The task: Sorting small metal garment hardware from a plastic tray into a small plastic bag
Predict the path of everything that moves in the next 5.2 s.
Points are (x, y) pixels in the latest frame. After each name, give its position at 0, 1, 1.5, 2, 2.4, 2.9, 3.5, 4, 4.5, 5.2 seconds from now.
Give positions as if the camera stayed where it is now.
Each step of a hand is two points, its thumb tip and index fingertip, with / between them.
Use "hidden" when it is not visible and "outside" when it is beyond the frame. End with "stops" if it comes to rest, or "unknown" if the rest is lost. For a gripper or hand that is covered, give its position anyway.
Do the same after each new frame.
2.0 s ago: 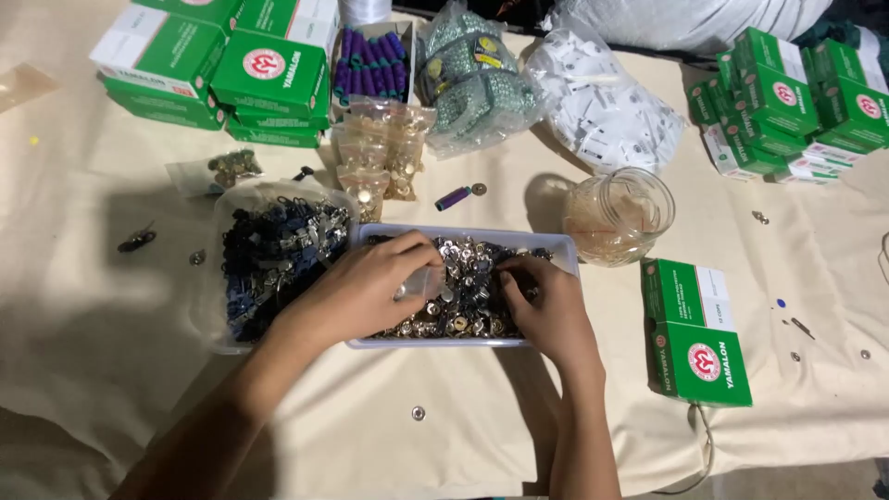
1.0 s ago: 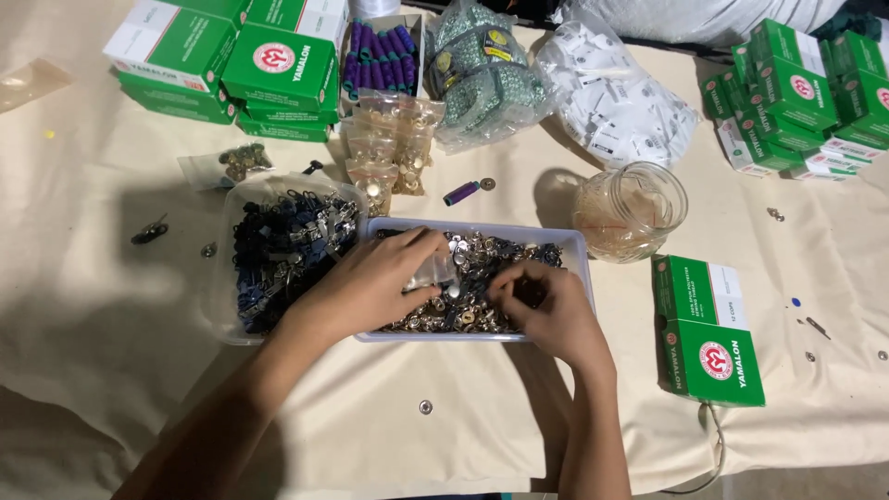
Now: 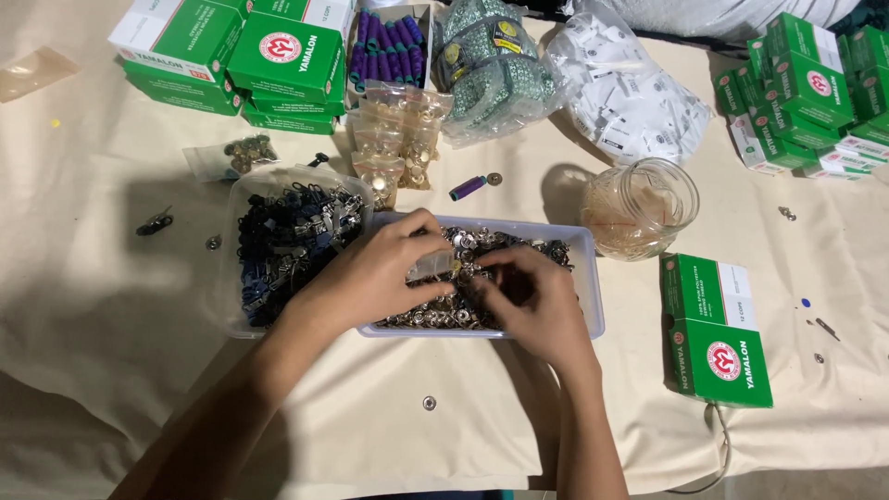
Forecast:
small clear plastic zip bag: (432, 265) (433, 274) (435, 273) (434, 272) (438, 276) (436, 276) (402, 220) (425, 235) (428, 236) (434, 264)
left hand: (448, 287)/(446, 254) (432, 286)/(447, 263) (445, 288)/(452, 261) (455, 289)/(450, 261) (456, 293)/(462, 258) (453, 295)/(459, 253) (430, 219)/(427, 214) (416, 249)/(431, 220) (441, 239)/(446, 221) (421, 263)/(435, 252)
right hand: (480, 281)/(477, 260) (491, 273)/(487, 259) (490, 262)/(488, 254) (483, 266)/(487, 259) (462, 277)/(473, 263) (464, 268)/(462, 260) (446, 282)/(441, 274) (476, 258)/(470, 227) (464, 261)/(460, 253) (458, 278)/(458, 263)

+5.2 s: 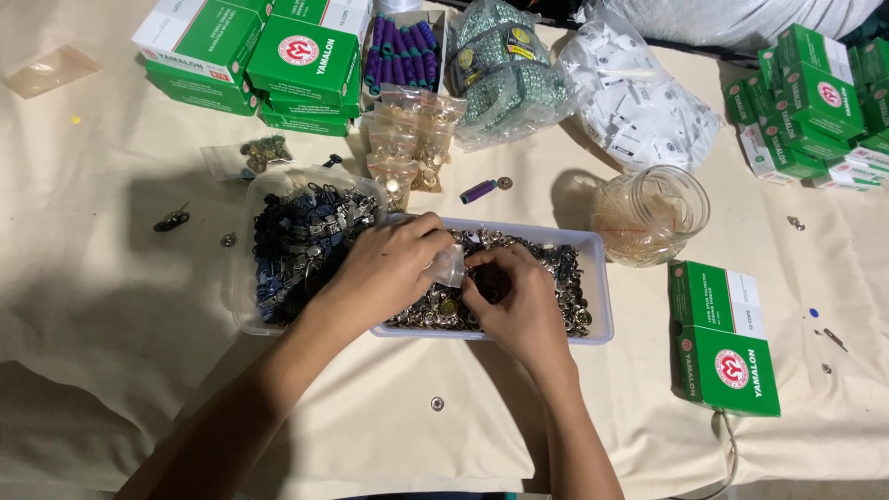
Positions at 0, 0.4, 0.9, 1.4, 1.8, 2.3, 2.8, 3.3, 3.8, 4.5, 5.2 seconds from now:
small clear plastic zip bag: (444, 265) (443, 259) (446, 272) (440, 249) (435, 229) (438, 230) (428, 229) (433, 230) (435, 237) stops
left hand: (431, 265)/(445, 254) (442, 264)/(453, 247) (462, 280)/(473, 240) (442, 287)/(462, 259) (452, 243)/(449, 211) (455, 250)/(443, 209) (450, 239)/(433, 207) (451, 243)/(449, 210) (449, 242)/(457, 222) (439, 245)/(445, 226) (441, 247)/(443, 227)
right hand: (468, 280)/(468, 265) (477, 264)/(480, 259) (472, 270)/(462, 265) (426, 323)/(423, 276) (503, 256)/(493, 232) (493, 258)/(488, 248) (462, 271)/(452, 262) (461, 273)/(455, 262) (461, 271)/(463, 266) (446, 280)/(442, 270) (445, 271)/(446, 262)

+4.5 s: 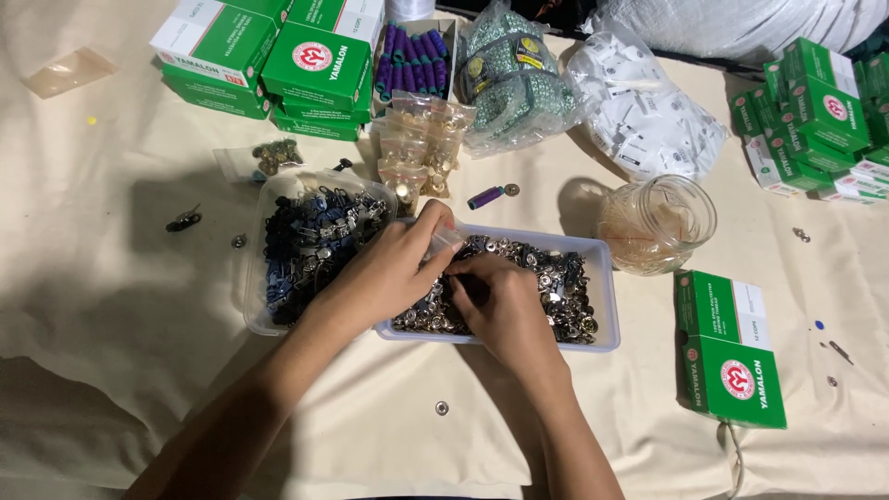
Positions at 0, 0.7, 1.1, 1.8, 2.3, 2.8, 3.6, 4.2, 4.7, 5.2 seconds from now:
small clear plastic zip bag: (443, 243) (442, 243) (452, 257) (446, 238) (442, 227) (443, 229) (441, 218) (438, 229) (431, 230) hidden
left hand: (447, 251)/(454, 232) (449, 252)/(451, 233) (466, 269)/(470, 246) (457, 245)/(461, 225) (450, 234)/(459, 203) (443, 234)/(458, 221) (452, 226)/(457, 200) (461, 235)/(453, 234) (457, 226)/(442, 239) (450, 231)/(458, 247)
right hand: (453, 285)/(449, 275) (452, 276)/(453, 267) (498, 255)/(496, 240) (489, 267)/(483, 250) (462, 274)/(457, 255) (458, 277)/(457, 260) (454, 285)/(457, 276) (469, 261)/(472, 275) (533, 334)/(542, 367) (469, 279)/(488, 246)

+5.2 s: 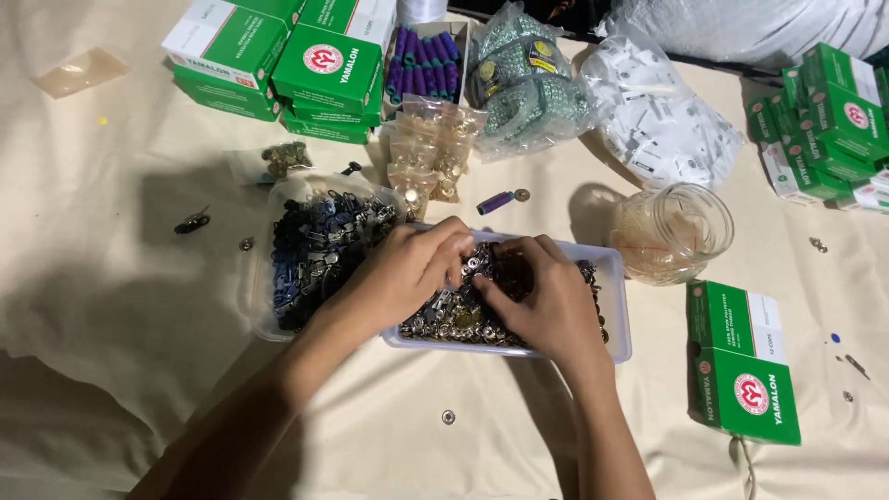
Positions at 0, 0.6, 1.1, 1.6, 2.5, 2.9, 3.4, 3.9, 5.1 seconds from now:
small clear plastic zip bag: hidden hidden (458, 280) (455, 254) (458, 265) (460, 271) (460, 271) (448, 240) (451, 249)
left hand: (462, 239)/(469, 255) (465, 262)/(467, 266) (460, 294)/(470, 274) (449, 253)/(471, 237) (465, 270)/(475, 251) (458, 285)/(470, 261) (452, 279)/(469, 260) (452, 253)/(465, 237) (453, 255)/(468, 253)
right hand: (480, 287)/(499, 254) (477, 283)/(485, 255) (491, 275)/(483, 263) (525, 259)/(517, 252) (507, 269)/(498, 255) (481, 295)/(483, 261) (501, 272)/(490, 256) (479, 291)/(471, 270) (502, 272)/(504, 264)

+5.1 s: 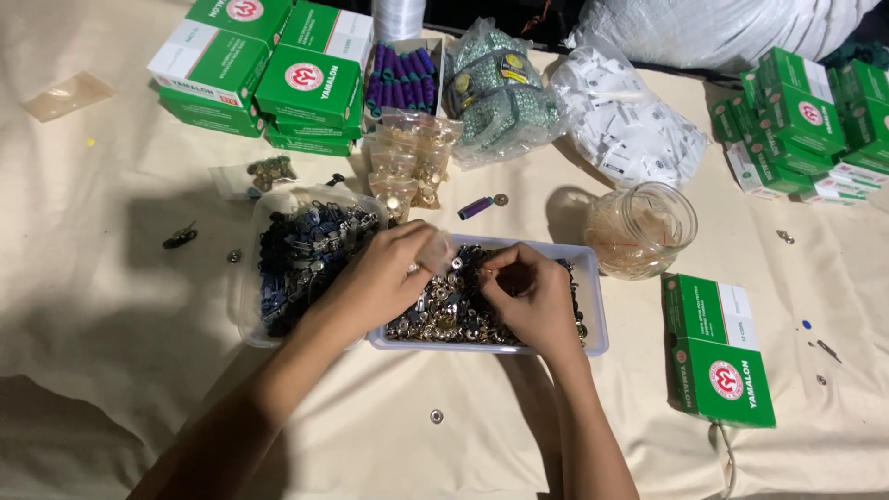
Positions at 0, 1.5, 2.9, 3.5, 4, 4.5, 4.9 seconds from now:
small clear plastic zip bag: (433, 253) (446, 280) (438, 272) (443, 277) (442, 269) (447, 282) (432, 252)
left hand: (435, 258)/(450, 255) (471, 308)/(462, 265) (425, 277)/(449, 247) (421, 276)/(442, 267) (456, 269)/(463, 261) (472, 302)/(473, 262) (471, 274)/(454, 232)
right hand: (484, 273)/(486, 265) (470, 281)/(463, 276) (466, 277)/(466, 266) (470, 275)/(467, 268) (472, 279)/(477, 260) (472, 290)/(470, 286) (503, 265)/(506, 252)

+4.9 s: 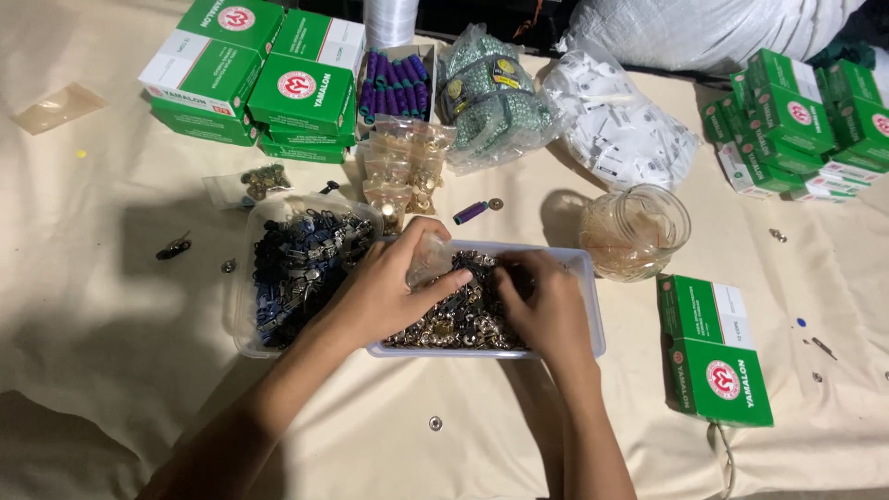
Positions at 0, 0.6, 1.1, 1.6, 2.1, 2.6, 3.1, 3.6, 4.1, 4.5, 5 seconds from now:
small clear plastic zip bag: (428, 260) (418, 253) (443, 273) (447, 288) (444, 279) (444, 275) (454, 285) (447, 263) (449, 281) (447, 314) (446, 315)
left hand: (467, 281)/(450, 239) (456, 268)/(440, 243) (459, 288)/(454, 256) (463, 312)/(479, 271) (465, 296)/(473, 276) (460, 289)/(472, 279) (466, 288)/(480, 272) (450, 260)/(467, 242) (458, 296)/(470, 264) (459, 316)/(469, 306) (458, 318)/(464, 310)
right hand: (499, 271)/(502, 258) (476, 296)/(464, 274) (495, 337)/(495, 304) (482, 317)/(478, 288) (476, 306)/(469, 280) (473, 297)/(474, 289) (484, 282)/(481, 275) (509, 287)/(512, 282) (497, 304)/(492, 291) (505, 300)/(499, 289) (506, 299)/(506, 291)

